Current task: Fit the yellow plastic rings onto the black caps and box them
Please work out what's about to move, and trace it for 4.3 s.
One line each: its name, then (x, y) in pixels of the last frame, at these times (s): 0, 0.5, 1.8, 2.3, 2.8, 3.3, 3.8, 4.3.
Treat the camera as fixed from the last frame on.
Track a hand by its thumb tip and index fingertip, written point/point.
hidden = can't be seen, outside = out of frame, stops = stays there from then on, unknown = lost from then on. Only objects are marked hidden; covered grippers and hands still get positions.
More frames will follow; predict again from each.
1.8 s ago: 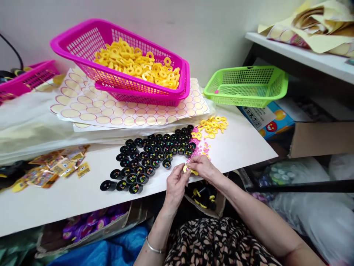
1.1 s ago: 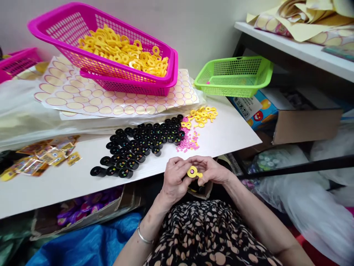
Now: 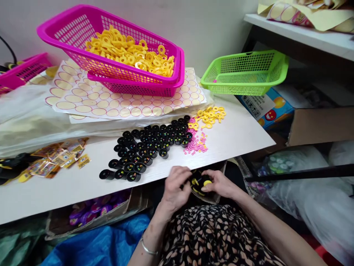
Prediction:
black cap: (164, 154) (164, 153) (182, 158) (183, 158) stops
black cap: (133, 177) (133, 177) (133, 177) (133, 177) (133, 177) (133, 177) (133, 177) (140, 189)
left hand: (188, 180)/(193, 174) (171, 153)/(162, 149) (186, 160)/(182, 154) (186, 160)/(183, 155) (186, 162)/(183, 157) (170, 179)/(166, 172) (137, 183)/(124, 181) (145, 189)/(136, 184)
right hand: (203, 190)/(200, 178) (207, 180)/(207, 179) (195, 157)/(194, 160) (196, 154)/(195, 157) (198, 157)/(195, 159) (198, 160)/(195, 158) (196, 160)/(194, 156) (181, 178)/(174, 172)

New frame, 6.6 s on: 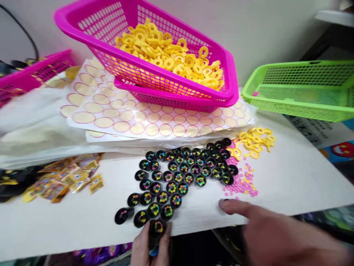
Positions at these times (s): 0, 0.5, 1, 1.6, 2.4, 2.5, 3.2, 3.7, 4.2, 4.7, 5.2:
black cap: (157, 230) (159, 230) (158, 236) (164, 244) (159, 232) (157, 236) outside outside (179, 263) (162, 245) (165, 235)
left hand: (164, 227)/(152, 221) (166, 230)/(151, 223) (166, 234)/(152, 228) (174, 239)/(161, 233) (165, 230)/(153, 224) (165, 232)/(154, 226) outside outside/(208, 263) (186, 260)/(175, 249) (173, 240)/(161, 233) (173, 231)/(159, 224)

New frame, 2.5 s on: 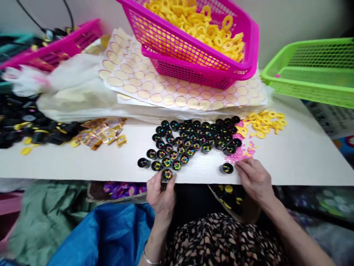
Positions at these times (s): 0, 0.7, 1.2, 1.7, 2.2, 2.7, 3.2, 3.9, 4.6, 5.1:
black cap: (166, 176) (211, 201) (203, 197) (182, 186) (170, 180) (172, 176) (184, 185) (181, 183) (166, 168) (166, 168)
left hand: (172, 176)/(165, 170) (211, 208)/(211, 193) (204, 201)/(203, 190) (187, 190)/(180, 180) (178, 181)/(169, 174) (178, 177)/(169, 170) (190, 187)/(183, 179) (186, 185)/(180, 178) (178, 178)/(165, 172) (233, 172)/(227, 158)
right hand: (238, 167)/(234, 164) (225, 182)/(204, 185) (217, 170)/(202, 181) (230, 181)/(226, 174) (246, 182)/(245, 188) (231, 169)/(229, 169) (202, 194)/(198, 178) (244, 167)/(245, 158) (239, 162)/(235, 164) (246, 165)/(242, 167)

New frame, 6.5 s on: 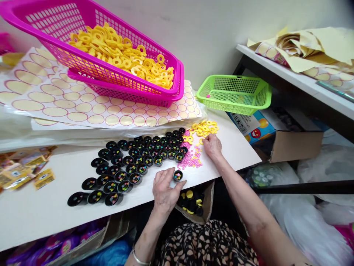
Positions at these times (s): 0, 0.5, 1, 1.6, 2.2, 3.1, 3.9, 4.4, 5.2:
black cap: (178, 176) (178, 177) (178, 177) (179, 179) (178, 179) (181, 187) hidden hidden (196, 202)
yellow plastic ring with lid: (202, 140) (186, 185) (176, 198) (178, 177) (178, 176) (181, 185) (206, 211) (201, 211) (196, 199)
left hand: (183, 180)/(176, 168) (178, 183)/(183, 181) (177, 193)/(174, 188) (167, 179)/(169, 178) (178, 173)/(177, 177) (191, 194)/(185, 181) (212, 223)/(213, 212) (203, 218)/(209, 214) (164, 165)/(159, 160)
right hand: (205, 139)/(206, 141) (198, 187)/(191, 182) (178, 205)/(170, 193) (178, 183)/(177, 175) (179, 174)/(175, 174) (187, 175)/(183, 180) (212, 224)/(198, 211) (205, 225)/(195, 211) (198, 207)/(197, 201)

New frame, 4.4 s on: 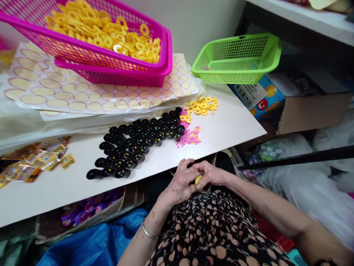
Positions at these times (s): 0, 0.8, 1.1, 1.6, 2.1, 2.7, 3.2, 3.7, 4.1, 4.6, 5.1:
yellow plastic ring with lid: (198, 180) (196, 172) (193, 171) stops
black cap: (158, 140) hidden hidden (156, 142) (173, 154) stops
yellow plastic ring with lid: hidden hidden hidden hidden hidden hidden hidden (192, 116) (176, 155) (174, 155) (172, 152)
left hand: (199, 185)/(204, 181) (161, 143)/(156, 139) (161, 143)/(158, 137) (160, 144)/(156, 140) (176, 155)/(171, 148) (173, 156)/(174, 152) (175, 154)/(171, 148) (176, 157)/(168, 145) (170, 154)/(170, 150) (165, 156)/(166, 153) (169, 148)/(173, 149)
right hand: (199, 189)/(192, 179) (197, 178)/(197, 174) (202, 146)/(198, 146) (201, 141)/(199, 143) (177, 150)/(174, 153) (174, 153)/(173, 157) (187, 126)/(185, 127) (193, 119)/(191, 122) (184, 158)/(185, 159) (172, 161)/(171, 155) (171, 156)/(169, 154)

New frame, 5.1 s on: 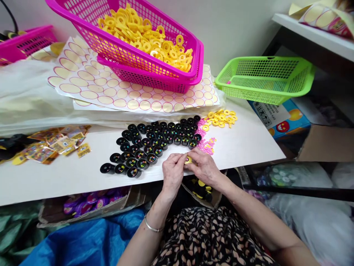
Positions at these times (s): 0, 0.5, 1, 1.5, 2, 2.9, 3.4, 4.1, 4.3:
black cap: (188, 161) (188, 162) (188, 162) (188, 161) (185, 165) hidden hidden (203, 183) (203, 183)
yellow plastic ring with lid: (188, 160) (188, 161) (188, 161) (188, 161) (187, 163) (212, 183) (208, 185) (204, 179) (204, 179)
left hand: (187, 155)/(189, 156) (187, 156)/(189, 158) (187, 154)/(188, 157) (188, 153)/(186, 157) (194, 172)/(191, 159) (210, 189)/(215, 183) (207, 190)/(211, 180) (198, 146)/(191, 150) (195, 147)/(189, 150)
right hand: (187, 164)/(185, 161) (190, 154)/(187, 159) (188, 154)/(186, 159) (188, 154)/(187, 159) (191, 157)/(187, 162) (209, 196)/(203, 173) (207, 192)/(199, 178) (215, 154)/(214, 157) (214, 129)/(213, 132)

